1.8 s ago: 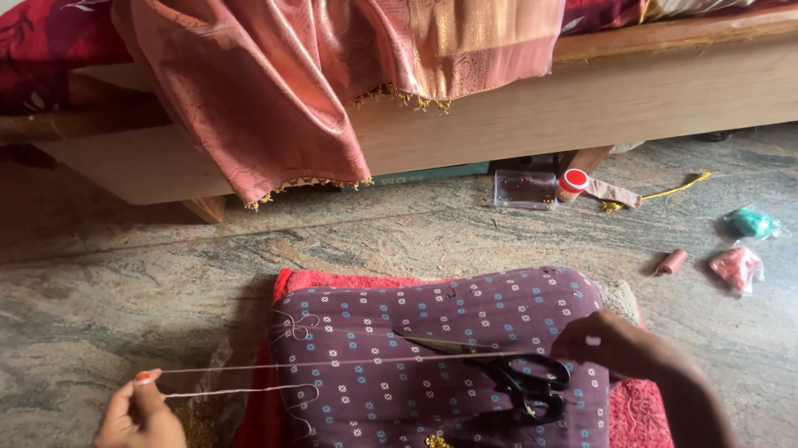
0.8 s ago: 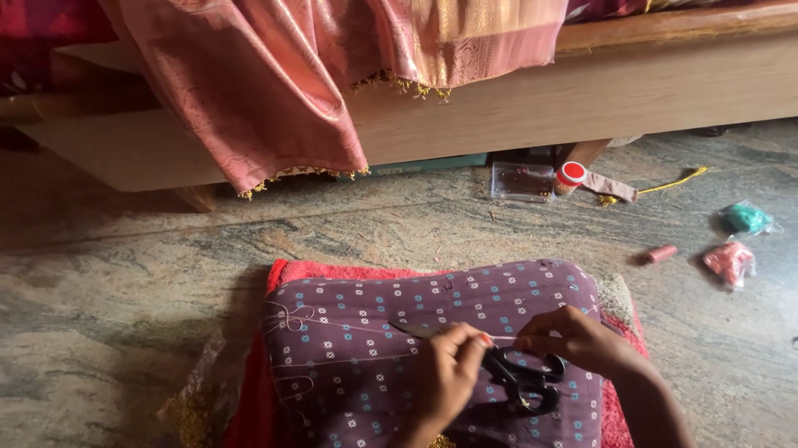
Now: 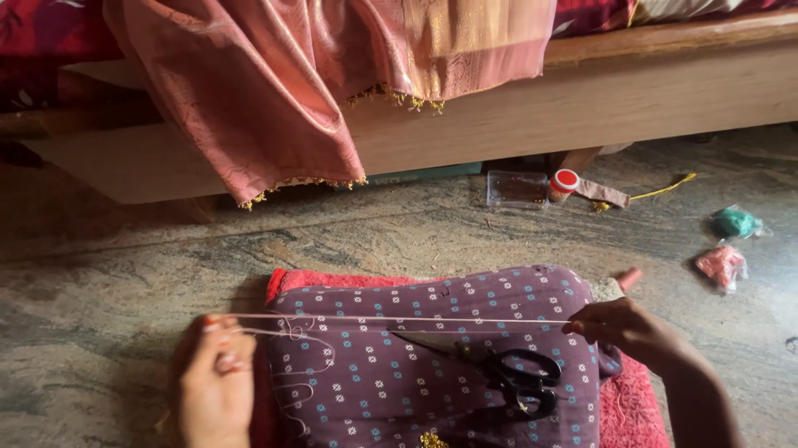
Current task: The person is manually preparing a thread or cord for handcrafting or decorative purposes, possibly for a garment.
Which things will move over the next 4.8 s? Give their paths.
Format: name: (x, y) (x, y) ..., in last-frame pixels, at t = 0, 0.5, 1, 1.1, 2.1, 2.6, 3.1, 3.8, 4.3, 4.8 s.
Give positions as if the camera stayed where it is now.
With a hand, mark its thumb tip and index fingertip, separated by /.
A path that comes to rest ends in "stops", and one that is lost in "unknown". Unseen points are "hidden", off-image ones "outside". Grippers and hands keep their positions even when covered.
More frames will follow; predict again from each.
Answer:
pale pink thread: (387, 319) (335, 346) (425, 340) (396, 342) (417, 301) (343, 324) (373, 341) (408, 344) (458, 277) (405, 290)
pink thread spool: (628, 279) (726, 348) (770, 298) (778, 293) (750, 247) (738, 241) (738, 241) (738, 241) (696, 223) (703, 227)
left hand: (210, 327)/(217, 327) (44, 386)/(58, 397) (401, 305)/(404, 287) (484, 320)/(488, 299) (263, 295)/(274, 296) (62, 357)/(76, 362) (183, 326)/(169, 319) (529, 312)/(530, 325) (365, 257)/(371, 268) (255, 258)/(265, 259)
right hand: (579, 328)/(565, 327) (596, 326)/(585, 325) (563, 324)/(554, 320) (558, 328)/(548, 323) (596, 325)/(584, 322) (609, 316)/(600, 315) (616, 315)/(607, 314) (567, 325)/(559, 316) (607, 322)/(598, 317) (571, 325)/(552, 323)

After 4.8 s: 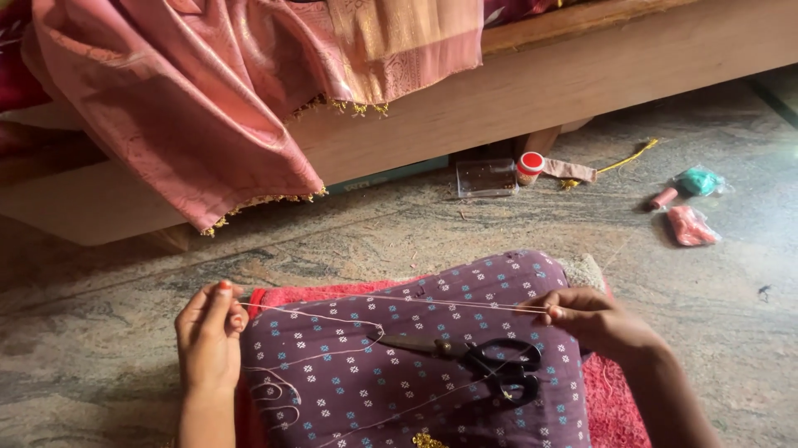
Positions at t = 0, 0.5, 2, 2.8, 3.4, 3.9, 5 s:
pale pink thread: (380, 299) (372, 309) (395, 317) (407, 322) (496, 307) (441, 280) (394, 294)
pink thread spool: (663, 198) (663, 199) (660, 205) (663, 219) (664, 224) (653, 221) (622, 204)
left hand: (224, 288)/(233, 287) (216, 284)/(226, 286) (245, 308)/(244, 297) (503, 307)/(502, 321) (483, 306)/(485, 315) (379, 273)/(376, 284) (252, 302)/(249, 293)
right hand: (549, 311)/(531, 311) (544, 339)/(533, 347) (558, 299)/(546, 297) (516, 313)/(509, 317) (520, 314)/(513, 321) (534, 305)/(524, 308) (558, 303)/(547, 306)

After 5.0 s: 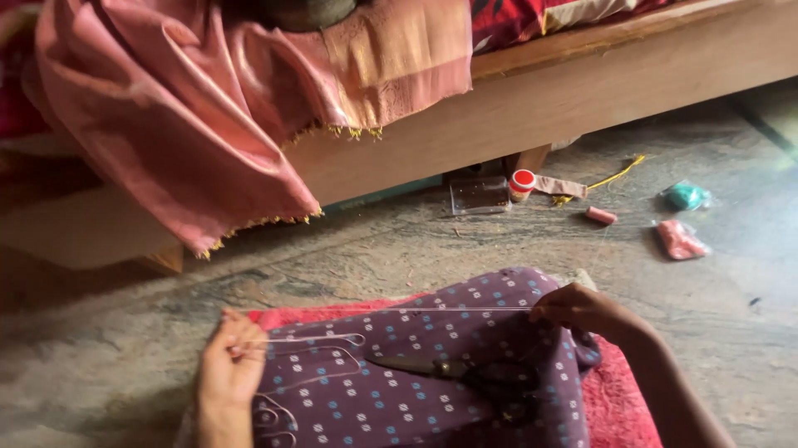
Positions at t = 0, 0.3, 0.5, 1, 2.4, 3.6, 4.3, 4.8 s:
pale pink thread: (380, 310) (357, 329) (357, 337) (352, 347) (398, 344) (381, 348) stops
pink thread spool: (601, 215) (600, 207) (621, 214) (648, 222) (633, 238) (594, 213) stops
left hand: (236, 322)/(232, 314) (181, 351)/(186, 353) (167, 366)/(175, 365) (155, 392)/(167, 393) (495, 305)/(497, 311) (494, 304)/(494, 284) (500, 294)/(500, 290) (484, 283)/(488, 283)
right hand: (544, 314)/(534, 317) (553, 313)/(541, 315) (554, 316)/(543, 314) (558, 308)/(551, 305) (534, 312)/(527, 307) (517, 292)/(501, 292) (508, 301)/(501, 300) (495, 303)/(481, 297)

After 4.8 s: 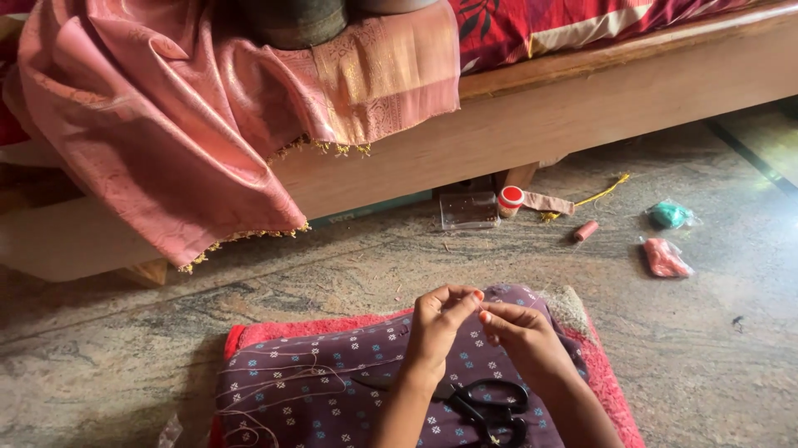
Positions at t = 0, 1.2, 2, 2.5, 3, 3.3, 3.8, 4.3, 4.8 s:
left hand: (475, 296)/(480, 296) (491, 317)/(491, 327) (488, 318)/(487, 318) (488, 295)/(492, 299) (468, 291)/(474, 297) (460, 294)/(464, 296) (460, 299)/(463, 296) stops
right hand: (486, 317)/(473, 310) (512, 301)/(500, 300) (520, 290)/(509, 290) (518, 294)/(507, 289) (495, 318)/(496, 294) (489, 310)/(488, 279) (480, 306)/(471, 302) (473, 309)/(474, 300) (475, 308)/(474, 294)

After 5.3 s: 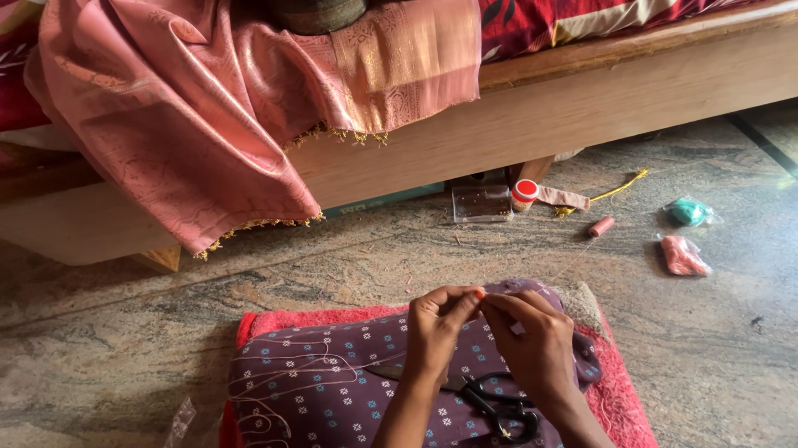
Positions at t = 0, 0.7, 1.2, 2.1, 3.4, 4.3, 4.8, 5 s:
pale pink thread: (374, 362) (374, 362) (375, 361) (374, 360) (473, 300) (407, 321) (328, 340) (327, 347)
pink thread spool: (601, 227) (601, 227) (601, 227) (601, 227) (601, 227) (566, 234) (598, 257) (611, 248)
left hand: (476, 296)/(481, 296) (476, 299)/(483, 300) (472, 296)/(473, 296) (479, 300)/(482, 301) (462, 284)/(465, 290) (246, 268)/(250, 266) (37, 380)/(39, 383) (104, 399)/(94, 398)
right hand: (488, 306)/(488, 294) (486, 307)/(490, 296) (491, 308)/(481, 285) (487, 310)/(478, 312) (488, 314)/(475, 318) (496, 356)/(491, 368) (507, 326)/(499, 326) (504, 316)/(497, 322)

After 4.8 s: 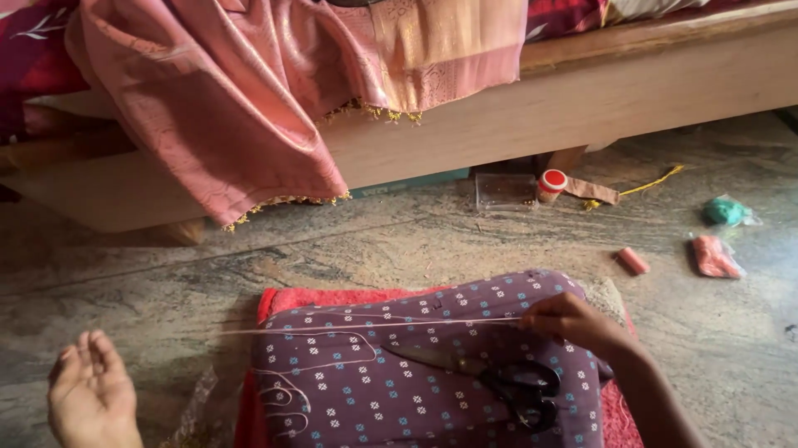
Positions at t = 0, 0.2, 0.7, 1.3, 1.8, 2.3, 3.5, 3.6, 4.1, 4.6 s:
pale pink thread: (349, 327) (347, 334) (391, 332) (444, 302) (341, 355) (400, 345) (427, 295) (414, 294) (350, 311) (399, 329)
pink thread spool: (633, 260) (648, 252) (661, 238) (643, 241) (652, 282) (637, 273) (626, 283) (638, 294) (634, 326) (657, 340)
left hand: (71, 347)/(73, 350) (131, 369)/(123, 368) (452, 305)/(452, 290) (398, 300)/(402, 303) (155, 401)/(155, 403) (322, 334)/(322, 323) (350, 267)/(352, 268) (315, 269)/(317, 269) (132, 306)/(131, 311) (312, 301)/(313, 291)

